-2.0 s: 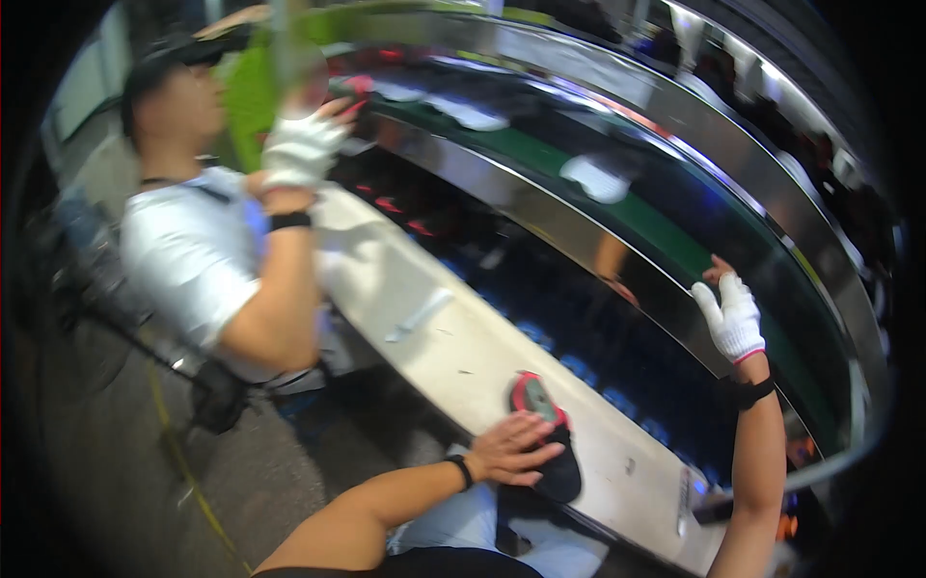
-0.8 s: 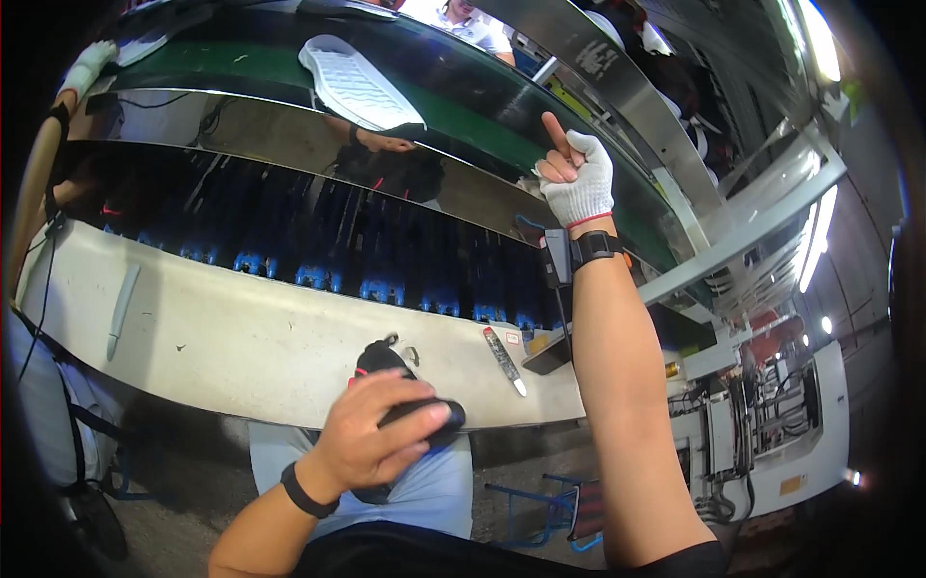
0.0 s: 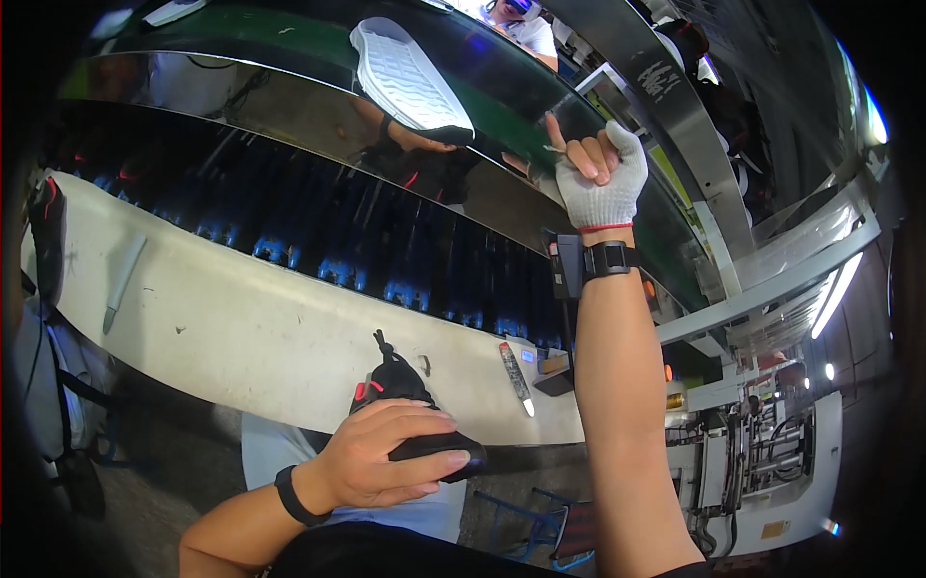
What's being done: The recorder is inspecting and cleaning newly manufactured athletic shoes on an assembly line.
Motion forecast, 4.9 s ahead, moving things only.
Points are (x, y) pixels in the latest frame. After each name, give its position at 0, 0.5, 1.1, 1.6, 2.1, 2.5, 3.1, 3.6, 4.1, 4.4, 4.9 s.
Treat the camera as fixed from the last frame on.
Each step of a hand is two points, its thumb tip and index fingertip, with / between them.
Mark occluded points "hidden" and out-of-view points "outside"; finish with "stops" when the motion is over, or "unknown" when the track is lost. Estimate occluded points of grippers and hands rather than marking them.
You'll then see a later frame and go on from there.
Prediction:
black shoe upper with red trim: (409, 412) (426, 417) (431, 428) (436, 446) (424, 452) (411, 439) (334, 427) (451, 460) (428, 455) (440, 444) (398, 377)
white shoe sole: (411, 84) (411, 84) (487, 222) (440, 509) (429, 515) (399, 501) (313, 472) (460, 510) (432, 504) (438, 490) (458, 389)
left hand: (439, 486)/(464, 458) (491, 473)/(532, 446) (393, 461)/(447, 432) (417, 524)/(380, 491) (419, 536)/(377, 494) (391, 507)/(335, 474) (313, 517)/(275, 406) (431, 513)/(439, 484) (420, 497)/(395, 482) (361, 440)/(365, 411) (393, 434)/(431, 336)
right hand: (615, 122)/(619, 165) (530, 104)/(512, 97) (518, 308)/(558, 290) (458, 532)/(457, 498) (418, 521)/(447, 501) (385, 500)/(432, 480) (355, 472)/(375, 458) (455, 562)/(511, 468) (441, 544)/(479, 469) (484, 500)/(504, 456) (409, 448)/(471, 299)

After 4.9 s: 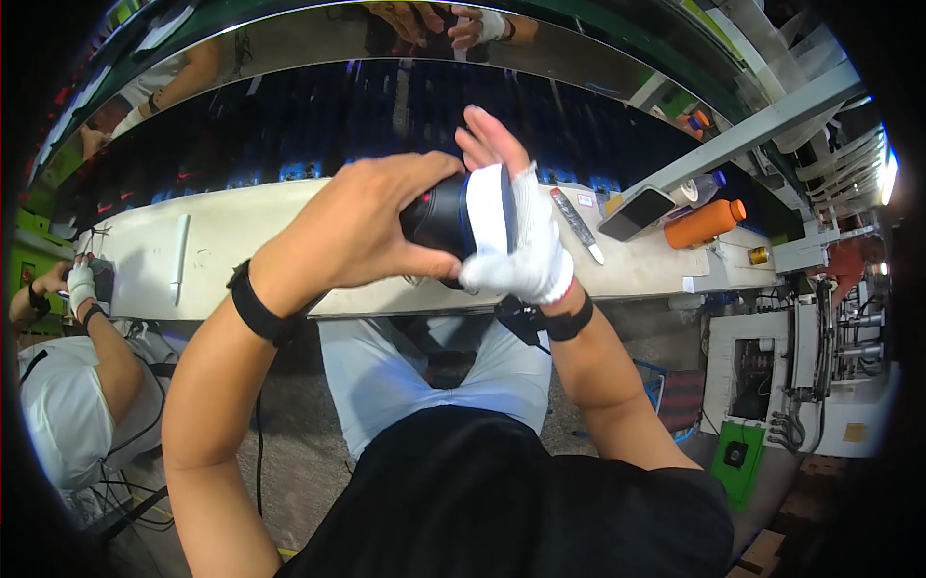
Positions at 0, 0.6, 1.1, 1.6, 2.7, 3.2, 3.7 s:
black shoe upper with red trim: (438, 217) (474, 211) (485, 290) (373, 308) (610, 78) hidden hidden
white shoe sole: (491, 211) (524, 201) (522, 333) (397, 345) (606, 161) hidden hidden
left hand: (440, 268)/(452, 168) (474, 216)/(476, 145) (457, 317)/(509, 256) (381, 374)/(359, 308) (391, 261)/(383, 256) (381, 271)/(376, 259) (260, 142)/(241, 114)
right hand: (454, 275)/(485, 130) (546, 165)/(524, 122) (495, 382)/(544, 276) (402, 360)/(412, 275) (776, 162)/(752, 78) outside outside/(550, 2)

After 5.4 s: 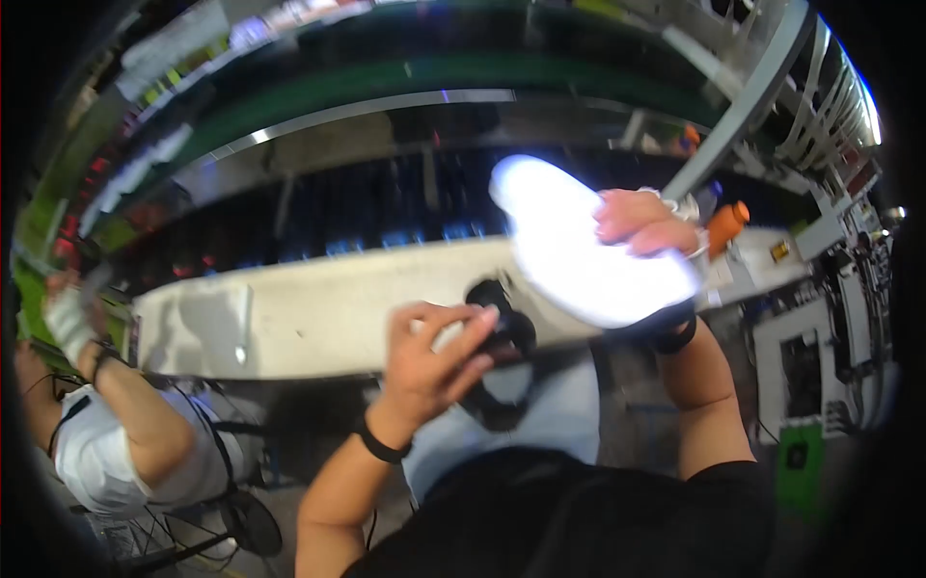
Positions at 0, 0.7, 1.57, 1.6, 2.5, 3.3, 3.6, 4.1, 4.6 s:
black shoe upper with red trim: (499, 325) (510, 324) (453, 334) (446, 336) (532, 329) (539, 331) (450, 318) (462, 263) (504, 268)
white shoe sole: (579, 246) (524, 379) (431, 382) (428, 383) (553, 368) (559, 367) (491, 319) (516, 247) (548, 253)
left hand: (485, 357)/(494, 314) (525, 398)/(483, 375) (464, 408)/(419, 312) (460, 405)/(415, 320) (533, 377)/(518, 350) (468, 356)/(470, 326) (457, 347)/(447, 271) (449, 283)/(444, 224) (500, 266)/(493, 216)
right hand: (620, 282)/(637, 238) (526, 396)/(541, 379) (477, 389)/(494, 368) (480, 385)/(497, 364) (548, 399)/(568, 310) (636, 297)/(620, 298) (519, 308)/(506, 254) (551, 209)/(522, 186) (560, 204)/(533, 184)

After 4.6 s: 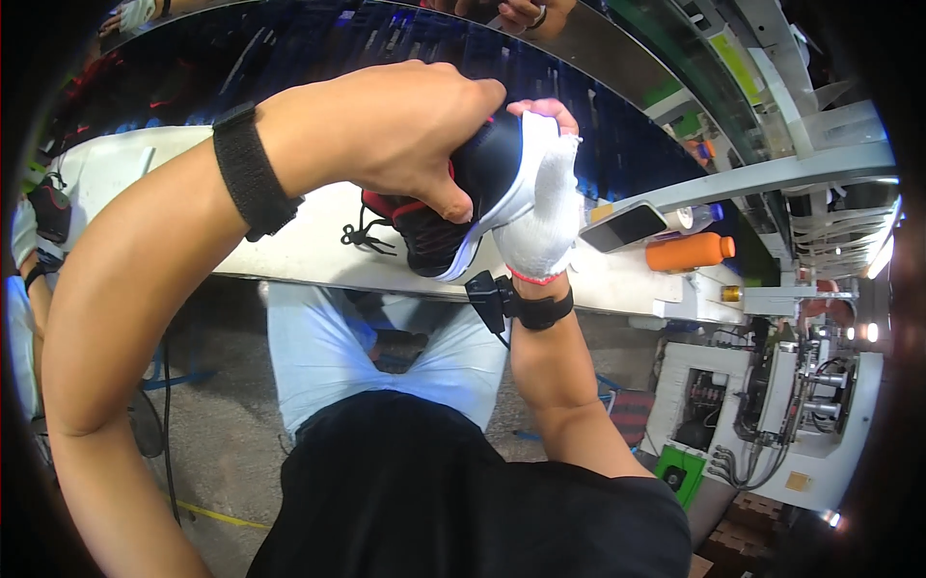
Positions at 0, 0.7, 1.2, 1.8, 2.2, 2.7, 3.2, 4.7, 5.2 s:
black shoe upper with red trim: (456, 195) (399, 263) (320, 276) (532, 268) (702, 48) hidden hidden hidden hidden
white shoe sole: (514, 195) (398, 336) (323, 332) (517, 308) (623, 249) hidden hidden hidden hidden
left hand: (451, 191)/(468, 122) (390, 406)/(434, 236) (313, 359)/(293, 264) (316, 216)/(295, 177) (286, 188)/(246, 165) (289, 191)/(250, 168) (278, 184)/(244, 165) (242, 76)/(229, 48) (308, 226)/(337, 187)
right hand: (570, 143)/(537, 105) (420, 314)/(455, 275) (348, 343)/(374, 220) (588, 338)/(614, 263) (772, 373)/(864, 218) unknown

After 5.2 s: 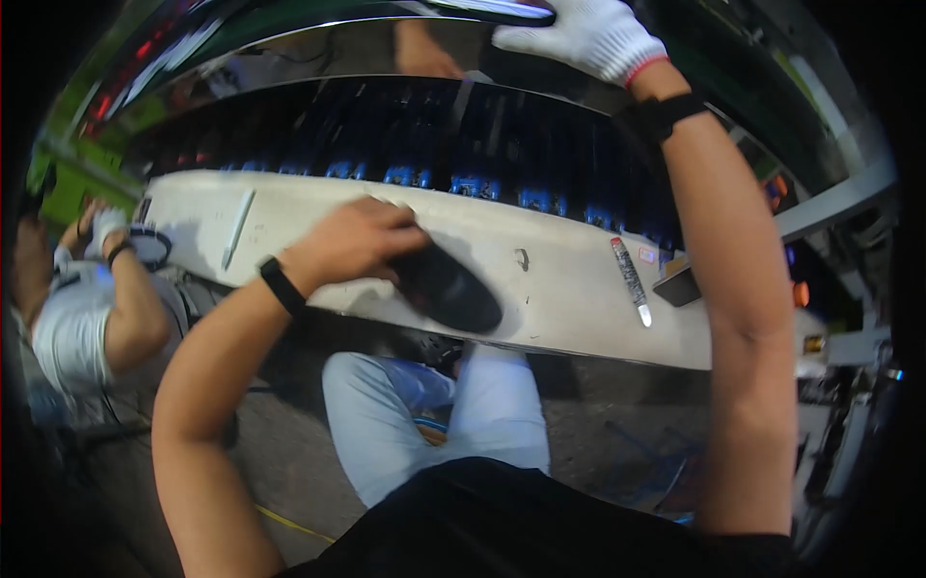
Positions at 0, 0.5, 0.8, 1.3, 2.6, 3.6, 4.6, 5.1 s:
black shoe upper with red trim: (434, 277) (433, 240) (472, 319) (488, 326) (439, 315) (432, 333) (577, 344) (505, 326)
white shoe sole: (485, 9) (466, 16) (625, 322) (499, 391) (435, 367) (442, 389) (571, 387) (535, 373)
left hand: (390, 274)/(415, 242) (481, 315)/(507, 296) (490, 333)/(487, 298) (484, 408)/(453, 389) (433, 412)/(399, 325) (396, 435)/(407, 342) (586, 405)/(543, 365) (437, 364)/(403, 312)
right hand: (511, 48)/(525, 11) (530, 80)/(544, 60) (684, 352)/(705, 295) (521, 409)/(531, 372) (465, 374)/(484, 347) (483, 363)/(498, 332) (604, 403)/(645, 334) (677, 284)/(632, 275)

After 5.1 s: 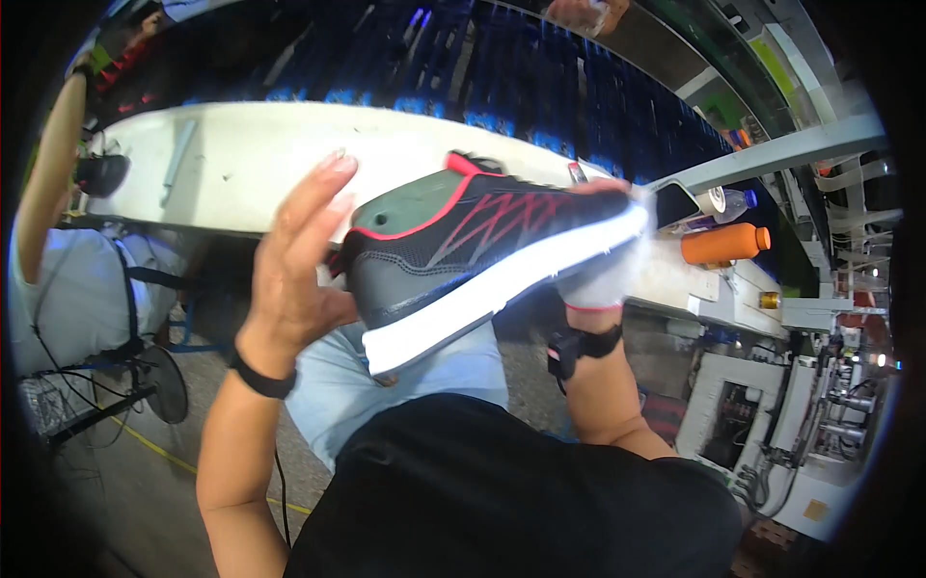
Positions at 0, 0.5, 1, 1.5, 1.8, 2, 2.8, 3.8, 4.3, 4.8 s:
black shoe upper with red trim: (463, 238) (421, 163) (449, 155) (549, 217) (418, 250) (373, 254) (491, 215) hidden hidden hidden
white shoe sole: (499, 286) (481, 124) (505, 122) (594, 201) (426, 316) (371, 326) (484, 290) hidden hidden hidden
left hand: (393, 269)/(361, 187) (424, 201)/(411, 105) (448, 162)/(427, 88) (485, 225)/(538, 153) (418, 365)/(425, 209) (390, 348)/(359, 218) (488, 319)/(412, 155) (365, 189)/(346, 161) (338, 164)/(334, 139) (301, 59)/(289, 42)
right hand: (646, 199)/(600, 187) (454, 140)/(455, 62) (530, 75)/(490, 45) (574, 186)/(574, 132) (439, 291)/(475, 238) (413, 305)/(424, 275) (503, 372)/(562, 236) unknown

